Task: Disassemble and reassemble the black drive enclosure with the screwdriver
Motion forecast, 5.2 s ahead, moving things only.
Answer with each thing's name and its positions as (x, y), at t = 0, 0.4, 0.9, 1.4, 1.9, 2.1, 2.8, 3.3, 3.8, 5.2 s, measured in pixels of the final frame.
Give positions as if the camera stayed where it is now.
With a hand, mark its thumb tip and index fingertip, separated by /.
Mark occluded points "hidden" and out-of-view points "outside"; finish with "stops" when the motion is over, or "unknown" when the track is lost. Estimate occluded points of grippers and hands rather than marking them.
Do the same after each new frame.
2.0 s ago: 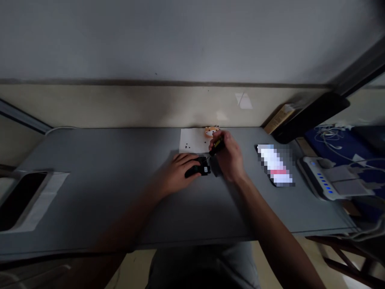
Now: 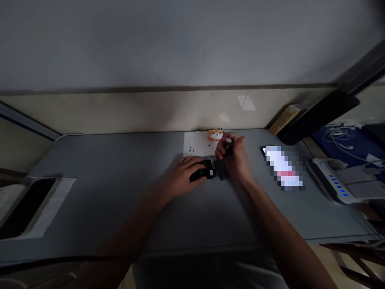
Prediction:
black and yellow screwdriver: (227, 152) (229, 152) (228, 152) (229, 142) (224, 143) (222, 147) (222, 148) (219, 150) (213, 153) (207, 156)
left hand: (204, 175)/(206, 170) (204, 175)/(207, 170) (205, 176)/(207, 170) (204, 176)/(206, 169) (192, 160)/(196, 156) (193, 160)/(195, 155) (195, 160)/(194, 160) (193, 160)/(194, 157) (187, 159)/(189, 164) (190, 161)/(193, 163)
right hand: (239, 133)/(224, 143) (227, 137)/(229, 146) (228, 135)/(230, 144) (235, 132)/(230, 139) (236, 132)/(228, 139) (238, 130)/(227, 142) (236, 131)/(227, 144) (231, 133)/(224, 144) (220, 140)/(215, 146) (211, 145)/(210, 150)

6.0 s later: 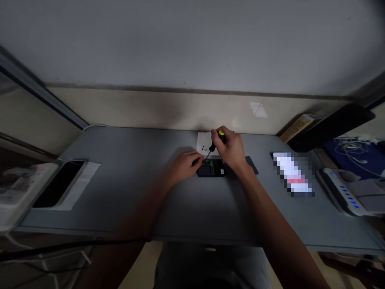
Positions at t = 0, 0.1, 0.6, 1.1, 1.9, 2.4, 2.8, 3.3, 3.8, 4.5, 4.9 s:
black and yellow screwdriver: (213, 147) (212, 147) (218, 148) (214, 149) (222, 146) (223, 146) (220, 147) (218, 148) (215, 149) (216, 145) (220, 145)
right hand: (210, 129)/(214, 141) (209, 130)/(214, 142) (223, 130)/(222, 142) (215, 136)/(217, 146) (233, 127)/(228, 140) (232, 128)/(229, 140) (226, 131)/(224, 142) (225, 132)/(224, 143) (219, 132)/(221, 145) (230, 127)/(213, 128) (233, 125)/(221, 133)

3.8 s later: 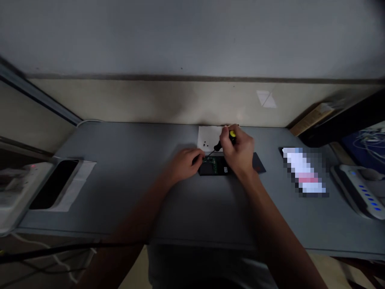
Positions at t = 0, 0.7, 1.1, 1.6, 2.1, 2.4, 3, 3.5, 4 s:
black and yellow screwdriver: (218, 146) (219, 142) (224, 142) (226, 141) (225, 141) (224, 145) stops
right hand: (223, 128)/(225, 142) (237, 122)/(216, 123) (240, 118)/(225, 128) (253, 116)/(227, 128) (246, 121)/(225, 126) (229, 124)/(229, 135) (229, 125)/(231, 134) (236, 125)/(229, 134) (229, 127)/(225, 131)

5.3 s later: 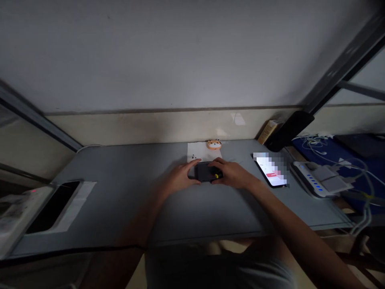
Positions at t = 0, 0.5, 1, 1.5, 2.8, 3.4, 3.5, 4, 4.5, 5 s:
black and yellow screwdriver: (215, 173) (220, 152) (215, 153) (221, 156) (210, 153) (227, 153) (229, 155) (231, 157) (233, 157) (211, 155)
dark enclosure cover: (206, 170) (209, 169) (209, 167) (207, 165) (205, 162) (203, 163) (204, 163) stops
left hand: (198, 182)/(200, 161) (200, 182)/(200, 171) (199, 177)/(198, 170) (192, 163)/(190, 172) (188, 167)/(195, 168) (197, 169)/(202, 167) (199, 168)/(204, 168) (202, 167)/(207, 167) stops
right hand: (214, 183)/(207, 170) (228, 137)/(222, 151) (220, 142)/(216, 152) (233, 138)/(225, 151) (214, 148)/(211, 153) (237, 144)/(236, 151) (238, 146)/(239, 152) (238, 147)/(238, 153) (242, 145)/(241, 152) (214, 148)/(212, 155)

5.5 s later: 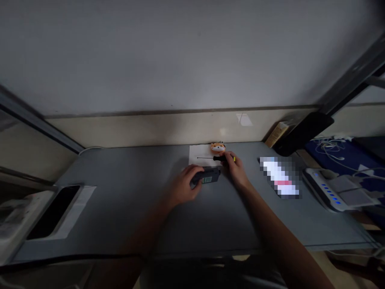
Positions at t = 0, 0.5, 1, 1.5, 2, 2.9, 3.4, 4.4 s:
black and yellow screwdriver: (218, 158) (222, 157) (225, 157) (226, 161) (220, 164) (216, 160) (231, 159) (235, 162)
left hand: (199, 179)/(205, 172) (199, 172)/(199, 169) (200, 187)/(201, 165) (195, 168)/(198, 177) (190, 169)/(196, 169) (194, 174)/(198, 174) (204, 178)/(211, 174) (203, 178)/(214, 170)
right hand: (223, 151)/(218, 157) (228, 148)/(224, 155) (232, 147)/(227, 155) (236, 150)/(233, 156) (228, 153)/(226, 159) (219, 153)/(216, 159) (241, 147)/(240, 154) (245, 148)/(243, 155)

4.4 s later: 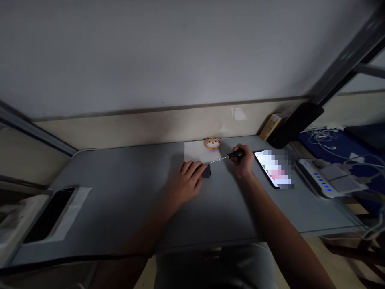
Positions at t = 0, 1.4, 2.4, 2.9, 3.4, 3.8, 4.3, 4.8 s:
black and yellow screwdriver: (229, 156) (232, 179) (230, 176) (215, 180) (215, 181) (215, 182) (235, 175) (233, 175)
left hand: (198, 173)/(208, 165) (196, 168)/(196, 167) (193, 168)/(198, 166) (191, 169)/(198, 168) (192, 171)/(199, 171) (192, 170)/(199, 171) (203, 179)/(208, 181) (209, 185)/(209, 184)
right hand: (239, 142)/(238, 149) (233, 165)/(231, 180) (233, 161)/(230, 176) (218, 169)/(215, 182) (218, 169)/(215, 181) (216, 170)/(215, 182) (241, 160)/(235, 173) (239, 157)/(234, 173)

